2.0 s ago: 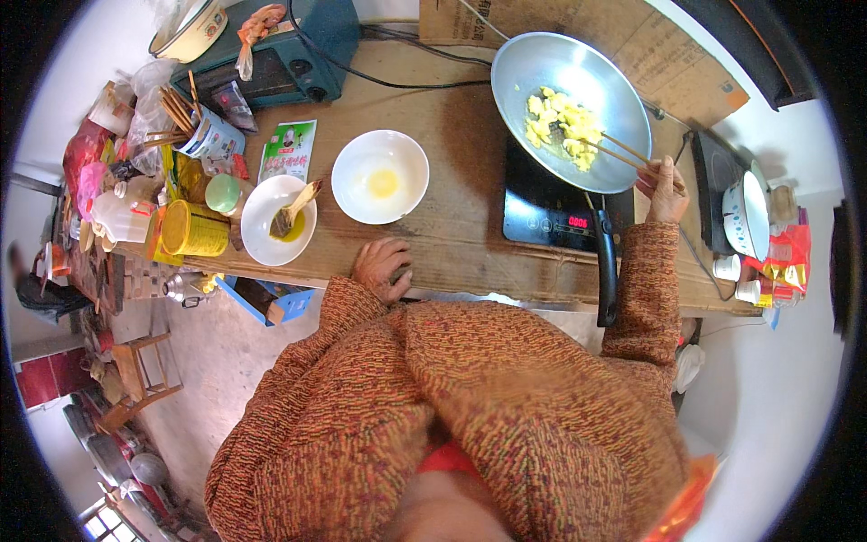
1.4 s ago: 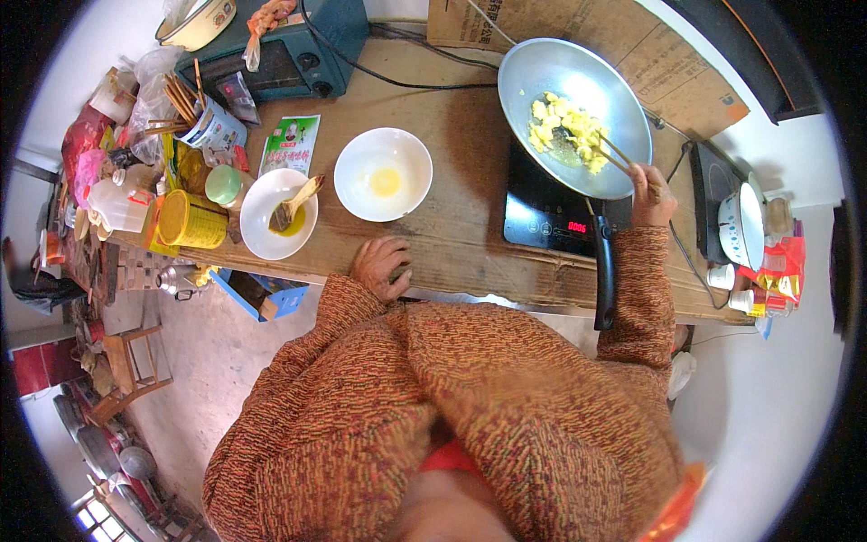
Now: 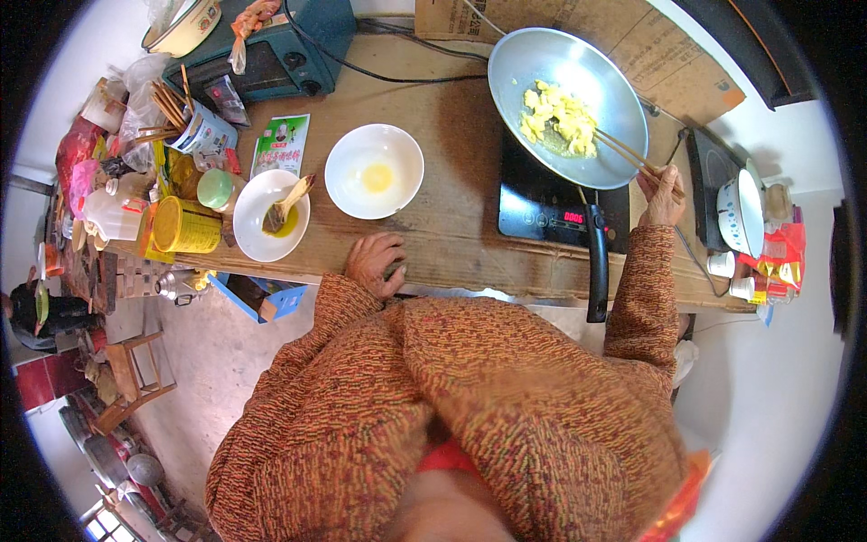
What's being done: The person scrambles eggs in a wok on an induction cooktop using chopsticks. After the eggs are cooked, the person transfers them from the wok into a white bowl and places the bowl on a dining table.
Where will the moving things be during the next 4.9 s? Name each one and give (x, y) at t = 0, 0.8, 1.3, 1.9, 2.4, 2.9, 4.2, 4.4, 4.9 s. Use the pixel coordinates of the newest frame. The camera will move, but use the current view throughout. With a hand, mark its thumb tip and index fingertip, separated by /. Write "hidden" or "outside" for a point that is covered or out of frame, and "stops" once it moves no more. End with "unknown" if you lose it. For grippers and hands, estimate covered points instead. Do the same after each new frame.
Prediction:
pair of wooden chopsticks: (629, 154) (602, 158) (573, 165) (609, 156) (610, 138) (632, 129) (579, 124) (573, 133) (597, 92)
right hand: (672, 166)/(657, 169) (634, 174)/(627, 173) (597, 196)/(600, 194) (654, 176)/(639, 174) (658, 151)/(643, 157) (684, 139)/(670, 144) (621, 128)/(610, 130) (610, 137)/(600, 140) (640, 95)/(629, 95)

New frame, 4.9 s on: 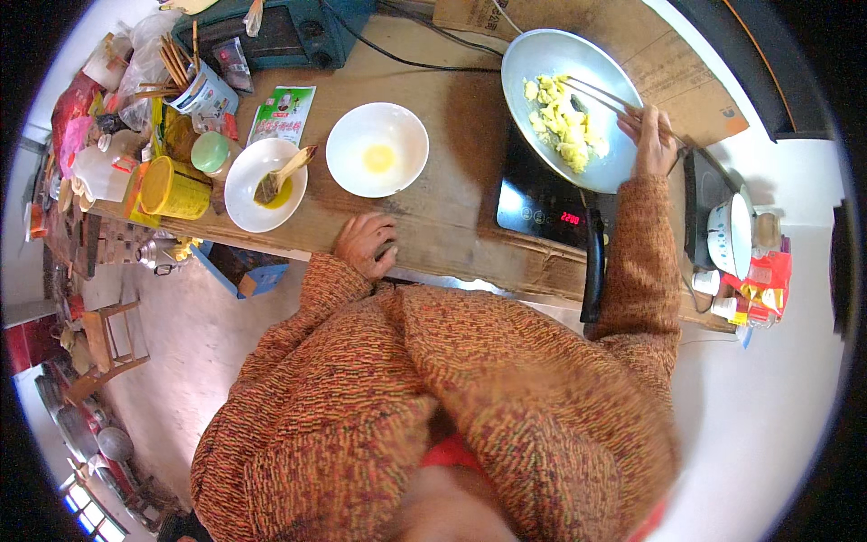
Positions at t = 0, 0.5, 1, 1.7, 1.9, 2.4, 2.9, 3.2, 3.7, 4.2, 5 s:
pair of wooden chopsticks: (607, 100) (596, 118) (606, 159) (599, 155) (582, 159) (566, 163) (569, 178) stops
right hand: (650, 109)/(638, 108) (632, 118)/(619, 120) (647, 157)/(633, 159) (620, 167)/(617, 168) (603, 173)/(603, 171) (568, 190)/(575, 182) (597, 207)/(595, 185) (656, 263)/(657, 252) (624, 281)/(621, 275) (610, 280)/(601, 274) (607, 280)/(593, 278)

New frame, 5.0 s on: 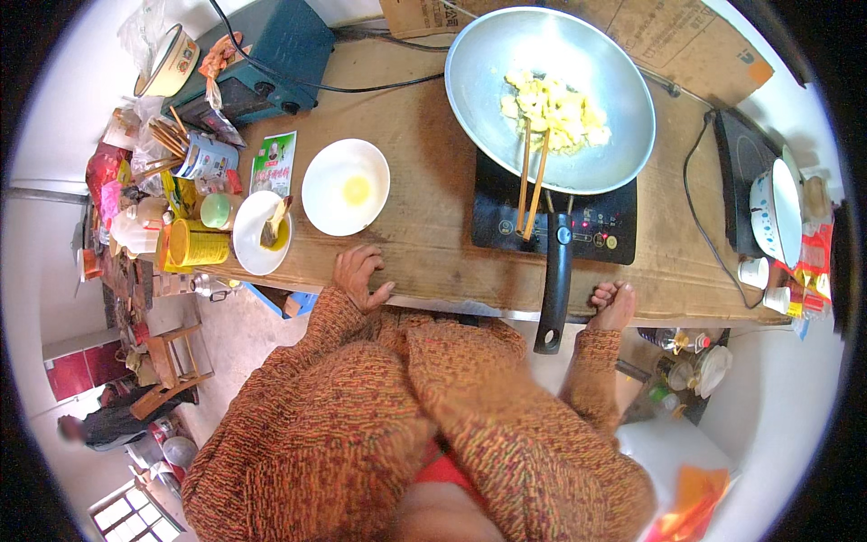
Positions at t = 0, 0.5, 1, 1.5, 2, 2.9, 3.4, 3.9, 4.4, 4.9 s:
left hand: (389, 285)/(380, 262) (391, 286)/(383, 263) (400, 279)/(392, 261) (407, 276)/(399, 261) (401, 274)/(394, 258) (401, 272)/(395, 258) (403, 271)/(396, 257) (396, 272)/(390, 261) (396, 279)/(392, 263) (388, 292)/(385, 279)
right hand: (630, 283)/(616, 281) (635, 283)/(623, 282) (639, 272)/(626, 275) (668, 280)/(658, 278) unknown

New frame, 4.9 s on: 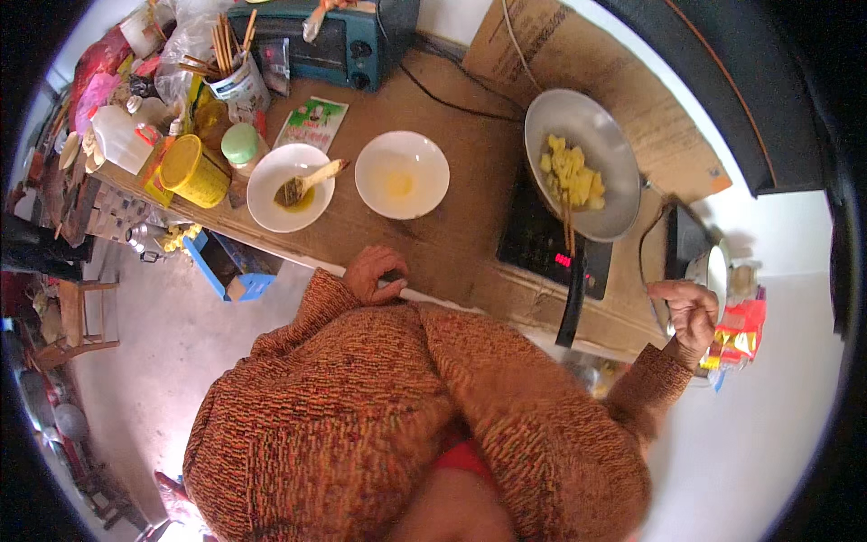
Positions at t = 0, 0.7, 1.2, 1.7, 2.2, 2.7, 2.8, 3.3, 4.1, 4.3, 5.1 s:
right hand: (703, 318)/(669, 290) (705, 328)/(685, 290) (698, 288)/(685, 247) (686, 253)/(651, 211) (589, 2)/outside unknown

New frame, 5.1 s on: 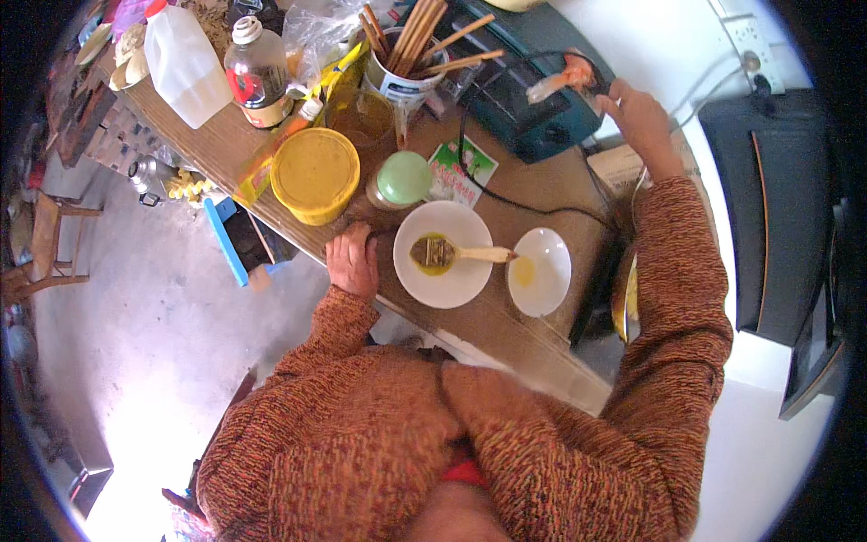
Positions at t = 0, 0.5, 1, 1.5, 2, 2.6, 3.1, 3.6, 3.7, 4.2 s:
pair of wooden chopsticks: (624, 324) (624, 324) (624, 324) (626, 327) (647, 336) (645, 336) (640, 338) (637, 354) (635, 353) (643, 336)
scrambled eggs: (633, 286) (633, 286) (633, 286) (633, 286) (633, 286) (633, 288) (634, 292) (628, 304) (631, 308) (631, 296)
left hand: (368, 241)/(362, 226) (342, 256)/(333, 243) (404, 344)/(404, 336) (461, 363)/(463, 356) (581, 359)/(578, 358) (620, 365)/(618, 358) (619, 351)/(610, 351) (605, 365)/(596, 364) (604, 370)/(595, 370) (588, 397)/(576, 392)
right hand: (601, 94)/(616, 93) (724, 337)/(723, 331) (633, 375)/(648, 359) (619, 351)/(623, 341) (660, 357)/(661, 350) (657, 359)/(657, 351) (655, 362)/(652, 352) (661, 378)/(647, 367) (665, 385)/(650, 371) (684, 383)/(670, 365)

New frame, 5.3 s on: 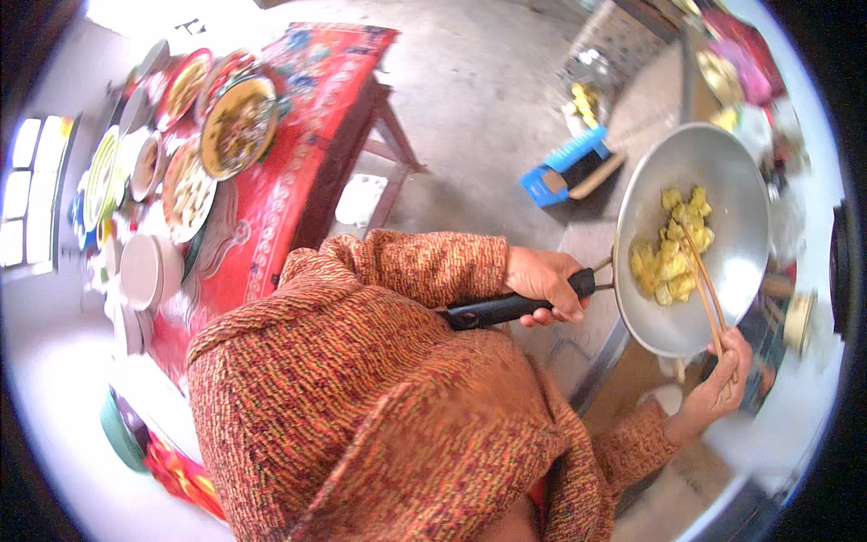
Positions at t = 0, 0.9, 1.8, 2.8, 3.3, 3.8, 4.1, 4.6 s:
metal wok with black handle: (692, 240) (692, 240) (692, 240) (555, 49) (528, 60) (526, 63) (530, 78) (576, 117)
pair of wooden chopsticks: (704, 287) (609, 153) (550, 56) (587, 92) (583, 106) (577, 105) (571, 114) (634, 129)
scrambled eggs: (672, 248) (558, 129) (485, 60) (555, 60) (524, 68) (519, 70) (516, 85) (567, 124)
left hand: (581, 323)/(574, 316) (538, 256)/(528, 255) (470, 170)/(470, 166) (467, 121)/(473, 124) (465, 134)/(468, 134) (463, 139)/(467, 139) (463, 160)/(465, 160) (502, 202)/(501, 199)
right hand: (730, 348)/(723, 334) (666, 181)/(651, 173) (596, 70)/(585, 68) (587, 109)/(588, 106) (618, 131)/(608, 126) (633, 134)/(614, 133) (622, 138)/(602, 142) (683, 155)/(669, 155)

